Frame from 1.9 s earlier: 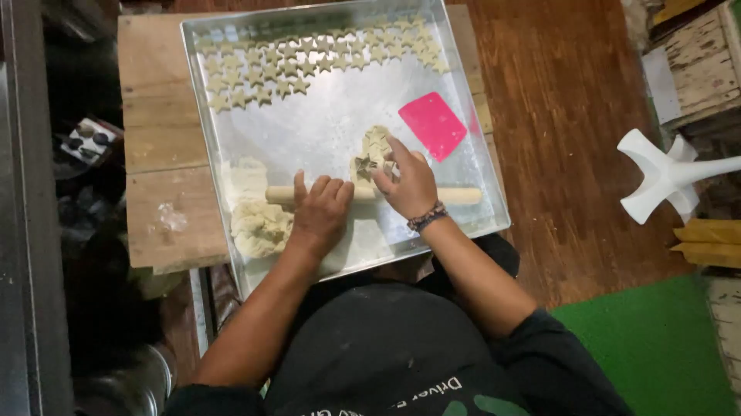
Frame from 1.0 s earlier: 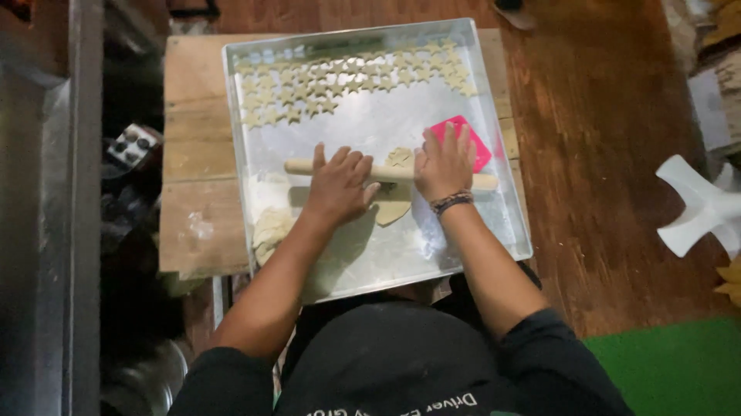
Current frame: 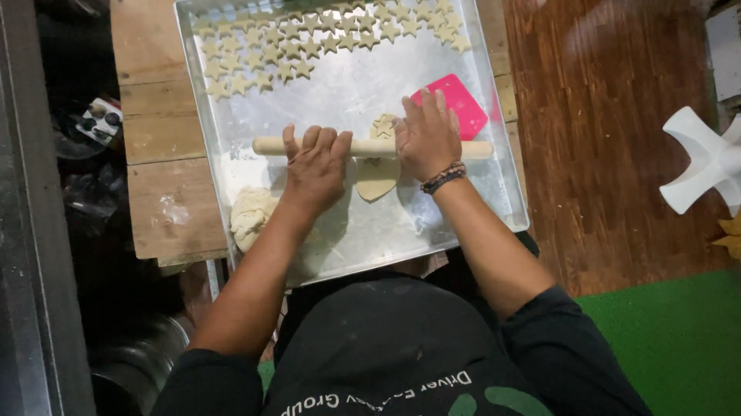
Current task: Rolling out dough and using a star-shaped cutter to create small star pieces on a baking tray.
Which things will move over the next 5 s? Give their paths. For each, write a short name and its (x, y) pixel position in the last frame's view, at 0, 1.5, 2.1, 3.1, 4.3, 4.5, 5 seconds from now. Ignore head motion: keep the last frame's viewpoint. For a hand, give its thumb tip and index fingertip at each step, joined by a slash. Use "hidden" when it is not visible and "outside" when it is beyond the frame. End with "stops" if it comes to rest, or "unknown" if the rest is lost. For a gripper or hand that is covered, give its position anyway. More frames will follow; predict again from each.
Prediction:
wooden rolling pin: (373, 148) (370, 163) (369, 161) (370, 204) (368, 215) stops
metal star cutter: (373, 159) (373, 159) (373, 159) (370, 159) (391, 177) (393, 177) (393, 171)
left hand: (343, 156)/(346, 143) (365, 205)/(347, 153) (366, 199)/(347, 149) (347, 206)/(353, 200) (352, 212)/(354, 211) stops
right hand: (394, 121)/(405, 99) (392, 147)/(400, 115) (391, 144)/(402, 112) (371, 168)/(373, 135) (388, 183)/(383, 142) (392, 187)/(389, 142) (392, 184)/(398, 134)

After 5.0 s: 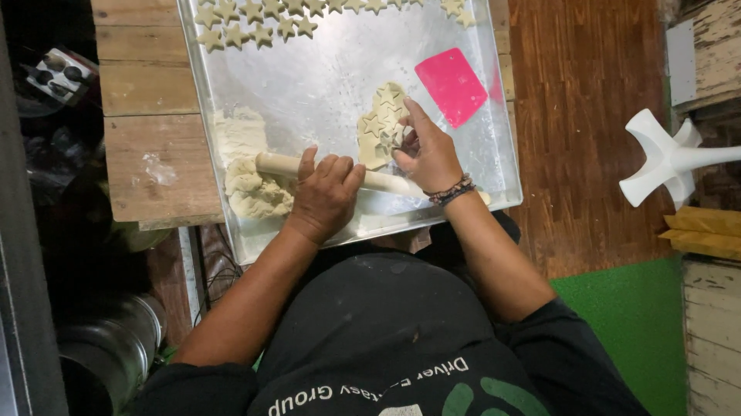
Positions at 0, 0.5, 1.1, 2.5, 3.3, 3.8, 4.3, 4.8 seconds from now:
wooden rolling pin: (373, 180) (372, 180) (373, 180) (370, 178) (375, 134) (376, 140) (377, 140) (375, 132)
left hand: (355, 177)/(359, 176) (354, 176)/(358, 176) (356, 174)/(357, 176) (356, 175)/(359, 176) (357, 143)/(360, 128) (360, 176)/(364, 123) (350, 169)/(364, 120) (355, 156)/(369, 109)
right hand: (397, 152)/(408, 99) (401, 149)/(413, 96) (400, 148)/(412, 96) (408, 151)/(417, 103) (420, 114)/(428, 89) (416, 126)/(424, 102) (414, 122)/(423, 95) (413, 117)/(424, 88)

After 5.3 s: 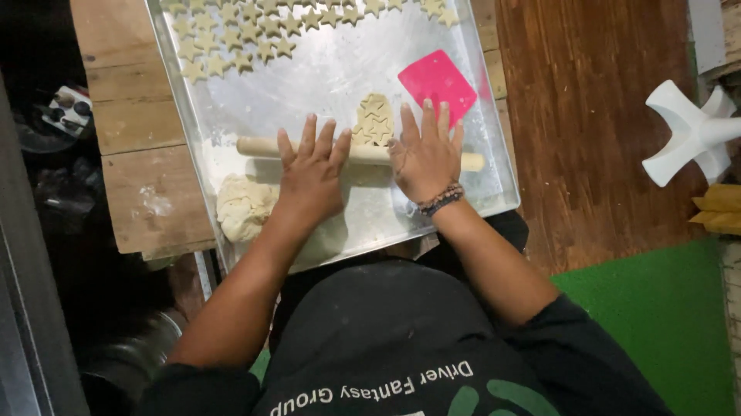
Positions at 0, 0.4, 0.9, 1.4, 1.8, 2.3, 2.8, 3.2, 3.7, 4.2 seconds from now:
wooden rolling pin: (360, 154) (362, 149) (352, 191) (354, 197) (355, 196) (354, 196) (351, 202) (351, 202) (356, 195) (358, 167)
metal star cutter: (380, 144) (380, 144) (380, 144) (379, 149) (377, 150) (390, 140) (358, 169) stops
left hand: (332, 183)/(347, 133) (328, 175)/(343, 122) (333, 185)/(339, 192) (339, 198)/(346, 195) (336, 200)/(360, 180) (339, 197)/(351, 189) (341, 200)/(348, 194) (341, 201)/(348, 195) (335, 193)/(337, 192) (330, 177)/(332, 168)
right hand: (392, 139)/(405, 104) (391, 132)/(404, 98) (397, 157)/(392, 133) (389, 158)/(374, 126) (386, 159)/(370, 128) (395, 150)/(399, 117) (360, 174)/(360, 143) (363, 176)/(362, 142) (403, 175)/(399, 164) (388, 139)/(393, 122)

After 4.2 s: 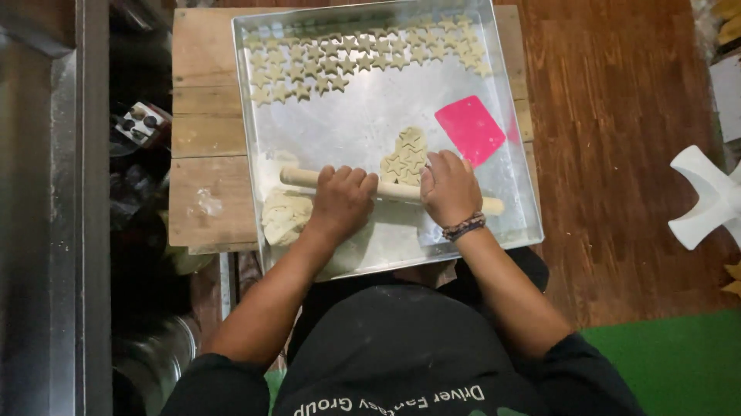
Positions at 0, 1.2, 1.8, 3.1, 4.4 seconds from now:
wooden rolling pin: (391, 191) (394, 185) (392, 179) (390, 185) (383, 209)
left hand: (365, 197)/(369, 189) (363, 202)/(381, 157) (361, 190)/(381, 144) (360, 209)/(377, 161) (371, 214)/(373, 212)
right hand: (421, 168)/(427, 154) (417, 163)/(431, 135) (417, 150)/(433, 123) (417, 167)/(430, 140) (391, 188)/(398, 164)

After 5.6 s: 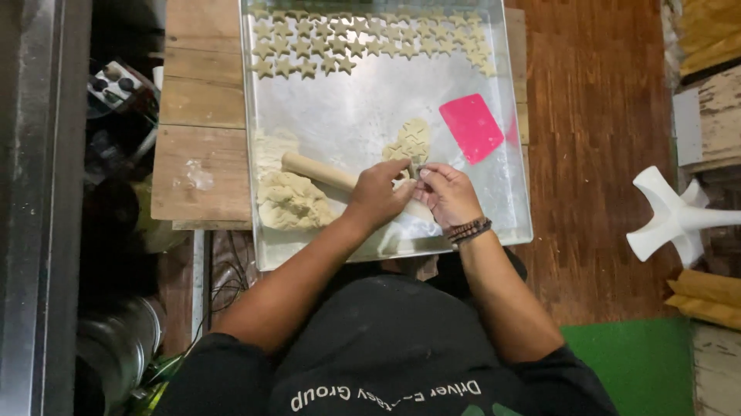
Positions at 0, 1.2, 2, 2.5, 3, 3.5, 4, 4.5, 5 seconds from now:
metal star cutter: (416, 172) (418, 170) (476, 167) hidden hidden hidden hidden hidden hidden
flattened dough sheet: (408, 147) (408, 147) (408, 147) (408, 147) (404, 157) (406, 157) (413, 158) stops
small dough star: (409, 174) (280, 98) (274, 89) (267, 86) stops
left hand: (414, 183)/(410, 161) (258, 111)/(271, 99) (279, 105)/(277, 113) (276, 105)/(268, 95) (276, 104)/(268, 101) (303, 109)/(299, 102) (414, 157)/(416, 134) stops
right hand: (421, 172)/(421, 167) (423, 175)/(418, 170) (481, 174)/(482, 171) (441, 138)/(435, 125) (423, 128)/(420, 126) (431, 129)/(425, 124) (423, 127)/(420, 122) (421, 122)/(418, 120) (421, 118)/(419, 120)

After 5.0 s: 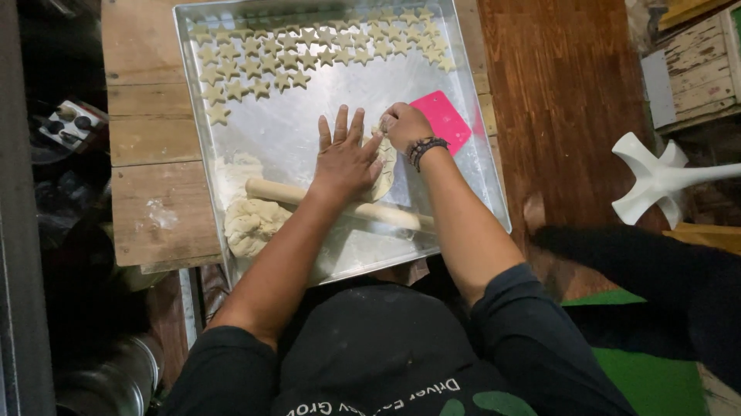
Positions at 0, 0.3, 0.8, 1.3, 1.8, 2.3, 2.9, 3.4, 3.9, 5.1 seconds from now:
left hand: (383, 161)/(380, 138) (383, 159)/(379, 136) (366, 130)/(372, 123) (380, 130)/(373, 121) (372, 124)/(371, 121) (375, 113)/(376, 111) (375, 153)/(384, 133) (372, 148)/(381, 131) (368, 160)/(382, 142) (368, 177)/(383, 162)
right hand: (385, 119)/(384, 121) (383, 119)/(382, 123) (391, 129)/(389, 116) (386, 135)/(390, 115) (383, 132)/(389, 115) (392, 120)/(386, 120) (386, 124)/(385, 120) (395, 120)/(394, 118) (390, 142)/(392, 117) (394, 148)/(392, 125)

